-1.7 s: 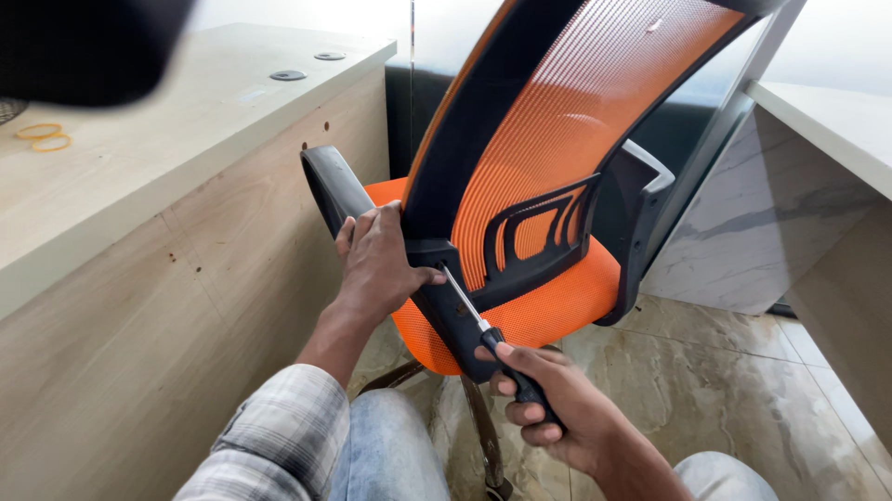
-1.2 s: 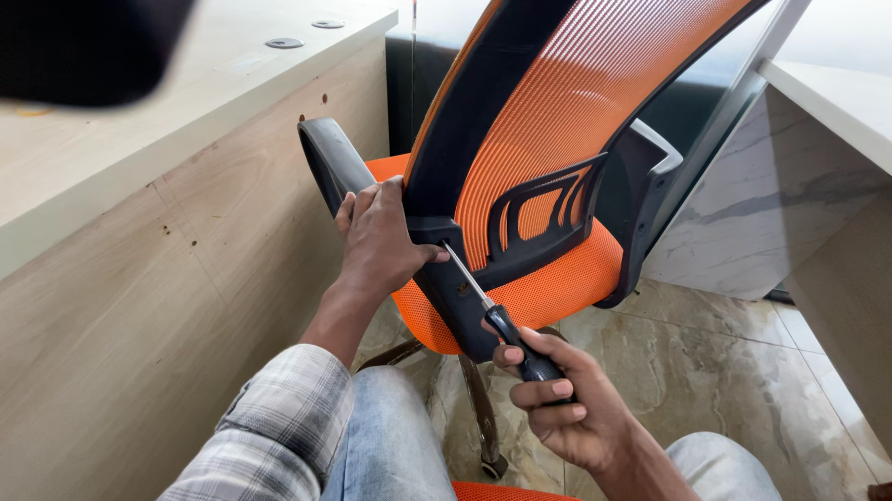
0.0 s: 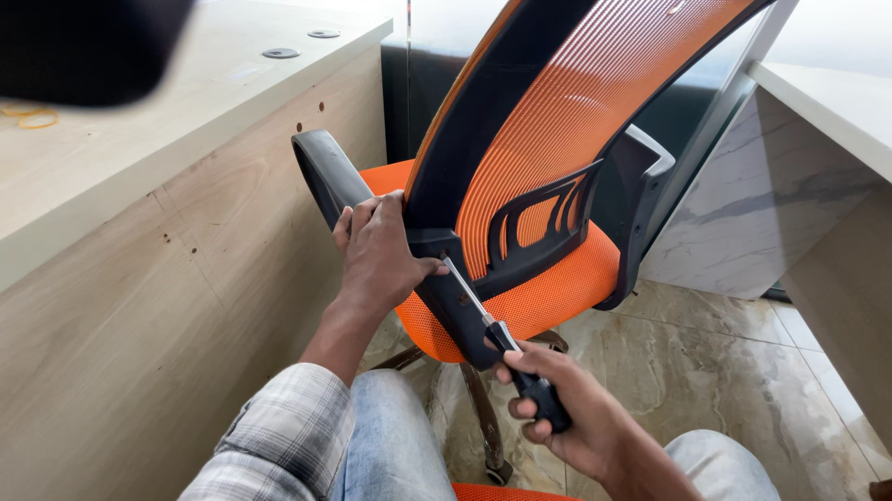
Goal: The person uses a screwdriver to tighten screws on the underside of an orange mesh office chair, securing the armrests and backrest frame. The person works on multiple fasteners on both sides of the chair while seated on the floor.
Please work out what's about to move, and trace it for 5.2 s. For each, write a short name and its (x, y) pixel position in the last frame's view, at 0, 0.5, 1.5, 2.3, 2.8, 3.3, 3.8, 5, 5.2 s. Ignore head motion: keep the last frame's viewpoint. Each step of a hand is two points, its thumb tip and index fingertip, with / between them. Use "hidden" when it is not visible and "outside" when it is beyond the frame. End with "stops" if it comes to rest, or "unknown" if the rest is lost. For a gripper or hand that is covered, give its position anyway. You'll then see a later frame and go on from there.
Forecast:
orange mesh chair backrest: (557, 106) (557, 106) (557, 106) (557, 106) (557, 106) (611, 204) (582, 163) (518, 127) (517, 119)
left hand: (449, 274)/(399, 193) (445, 288)/(403, 208) (452, 287)/(408, 217) (453, 287)/(409, 215) (456, 285)/(408, 214) (460, 277)/(424, 207) (457, 225)/(419, 234) (447, 214)/(409, 214) (448, 215)/(410, 216)
right hand: (512, 352)/(502, 355) (513, 364)/(498, 358) (498, 375)/(493, 361) (497, 374)/(488, 370) (516, 355)/(487, 351) (494, 369)/(501, 375) (508, 372)/(509, 376) (503, 370)/(506, 392) (493, 367)/(493, 383)

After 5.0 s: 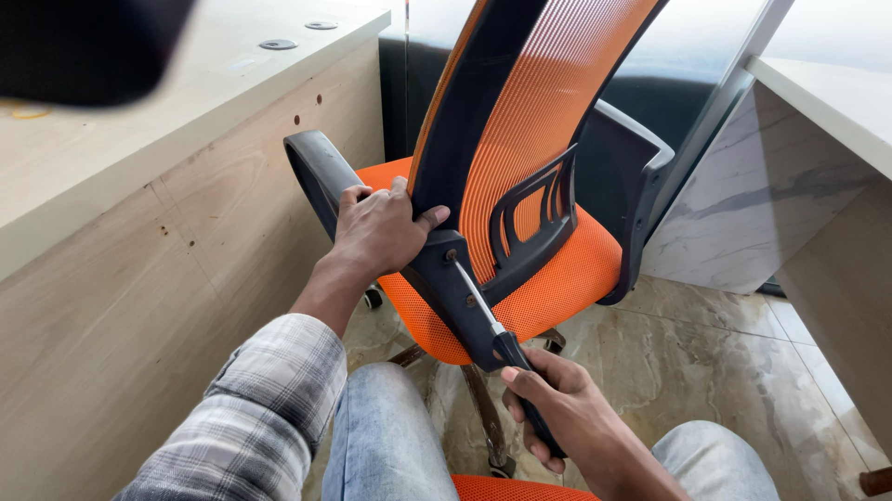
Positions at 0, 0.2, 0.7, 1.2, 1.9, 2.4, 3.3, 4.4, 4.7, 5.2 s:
black-handled screwdriver: (507, 347) (499, 346) (498, 345) (507, 353) (539, 373) (587, 348) (474, 255) (495, 313) (509, 325) (514, 284)
orange mesh chair backrest: (519, 118) (518, 110) (492, 124) (457, 170) (474, 195) (487, 201) stops
left hand: (445, 208)/(406, 208) (446, 209)/(408, 209) (433, 169)/(378, 130) (375, 109)/(324, 90) (385, 172)/(352, 132) (476, 191)/(449, 201) (460, 252)/(449, 242) (492, 342)/(490, 321) (482, 356)/(486, 334) (477, 322)/(469, 305)
right hand: (504, 365)/(507, 387) (494, 362)/(493, 378) (494, 362)/(490, 373) (507, 374)/(500, 386) (544, 392)/(526, 391) (547, 366)/(568, 379) (437, 276)/(446, 277) (485, 327)/(486, 340) (491, 338)/(489, 342) (493, 303)/(487, 286)

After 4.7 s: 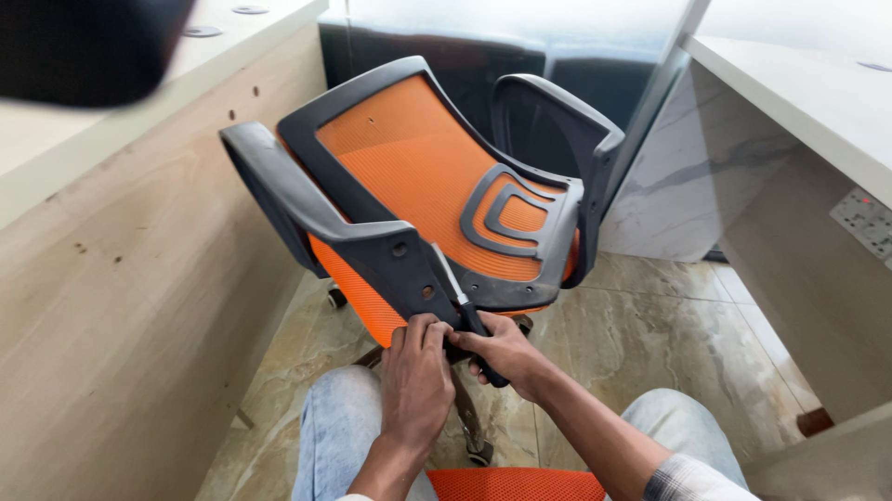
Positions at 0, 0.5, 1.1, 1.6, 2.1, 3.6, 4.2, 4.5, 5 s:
black-handled screwdriver: (470, 316) (471, 272) (455, 267) (453, 278) (632, 325) (465, 449) (369, 453) (365, 443) (349, 450)
left hand: (442, 352)/(445, 328) (434, 318)/(423, 301) (424, 303)/(419, 282) (408, 297)/(407, 296) (444, 368)/(435, 371) (411, 493)/(402, 496) (293, 483)/(281, 496) (291, 491)/(279, 497) (303, 479)/(307, 482)
right hand: (451, 331)/(450, 335) (451, 295)/(444, 276) (435, 287)/(429, 280) (431, 296)/(424, 280) (595, 332)/(587, 329) (447, 473)/(447, 470) (345, 483)/(347, 480) (343, 470)/(341, 467) (321, 473)/(323, 471)

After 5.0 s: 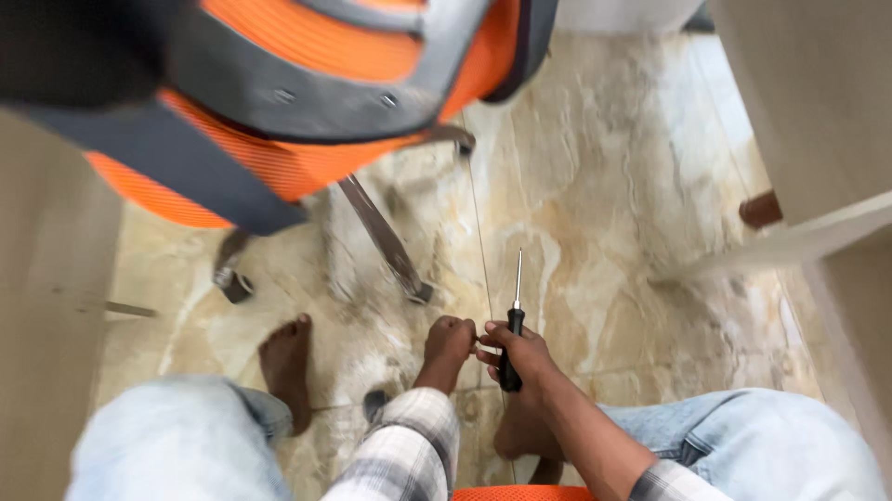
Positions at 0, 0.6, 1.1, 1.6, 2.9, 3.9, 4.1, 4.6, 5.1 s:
black-handled screwdriver: (516, 320) (499, 325) (486, 311) (484, 225) (426, 16) outside outside outside outside
orange mesh chair backrest: (334, 28) (334, 28) (334, 28) (334, 28) (334, 28) (334, 28) outside (763, 9) (680, 50)
orange office chair with armrests: (314, 153) (314, 153) (314, 153) (314, 153) (314, 153) (669, 120) (650, 118) (654, 156) (616, 173)
small dark screw: hidden hidden hidden (392, 235) (254, 8) hidden hidden hidden hidden
left hand: (470, 325)/(470, 330) (465, 334)/(465, 337) (449, 316)/(451, 329) (402, 236)/(391, 216) outside (684, 142)/(584, 106) (714, 149)/(604, 122) (669, 170)/(583, 145) (551, 161)/(490, 118)
right hand: (490, 326)/(488, 326) (476, 340)/(475, 341) (461, 324)/(460, 327) (450, 233)/(444, 234) (381, 4)/(382, 27) outside outside outside outside

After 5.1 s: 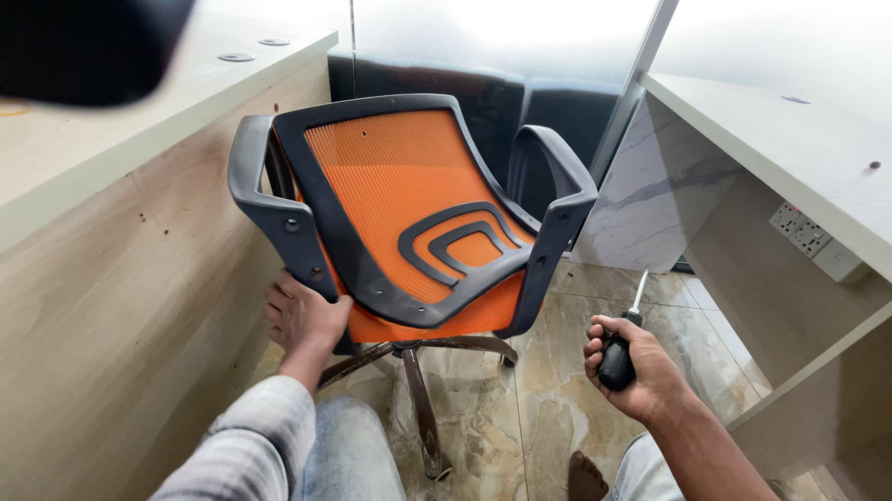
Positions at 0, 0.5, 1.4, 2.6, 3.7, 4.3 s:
black-handled screwdriver: (626, 330) (600, 348) (553, 302) (495, 282) (241, 340) (419, 320)
small dark screw: hidden hidden hidden (450, 280) outside hidden
left hand: (350, 295)/(283, 273) (519, 281)/(509, 262) (526, 281)/(518, 276) (449, 283)/(450, 277) outside outside
right hand: (603, 317)/(600, 323) (580, 340)/(578, 343) (516, 299)/(523, 306) (460, 288)/(460, 283) (203, 351)/(205, 335) (399, 293)/(392, 302)

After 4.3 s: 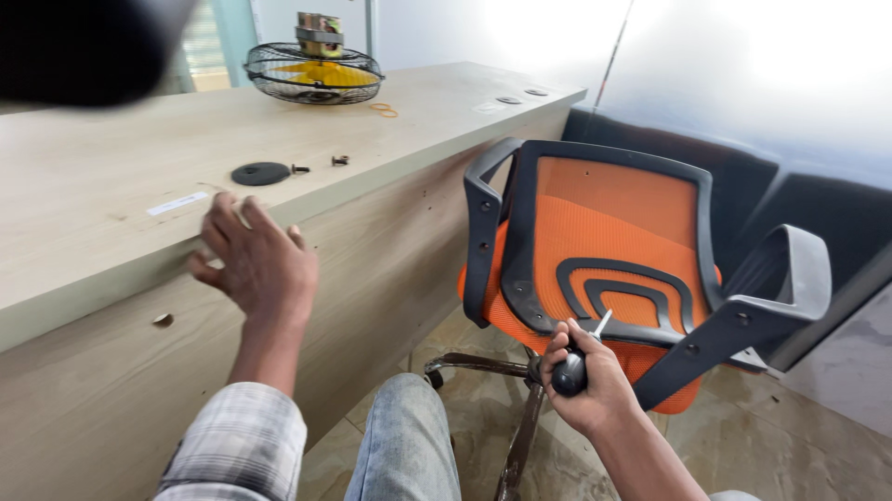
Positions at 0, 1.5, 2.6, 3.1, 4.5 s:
black-handled screwdriver: (584, 349) (586, 387) (690, 400) outside (797, 381)
orange office chair with armrests: (592, 323) (592, 323) (592, 323) (592, 323) (585, 342)
left hand: (296, 232)/(250, 205) (164, 186)/(171, 173) (594, 320)/(598, 310) (692, 428)/(688, 422) (538, 347)/(536, 342)
right hand: (574, 319)/(564, 324) (567, 369)/(558, 372) (661, 388)/(655, 387) (766, 485)/(760, 482) (746, 367)/(773, 351)

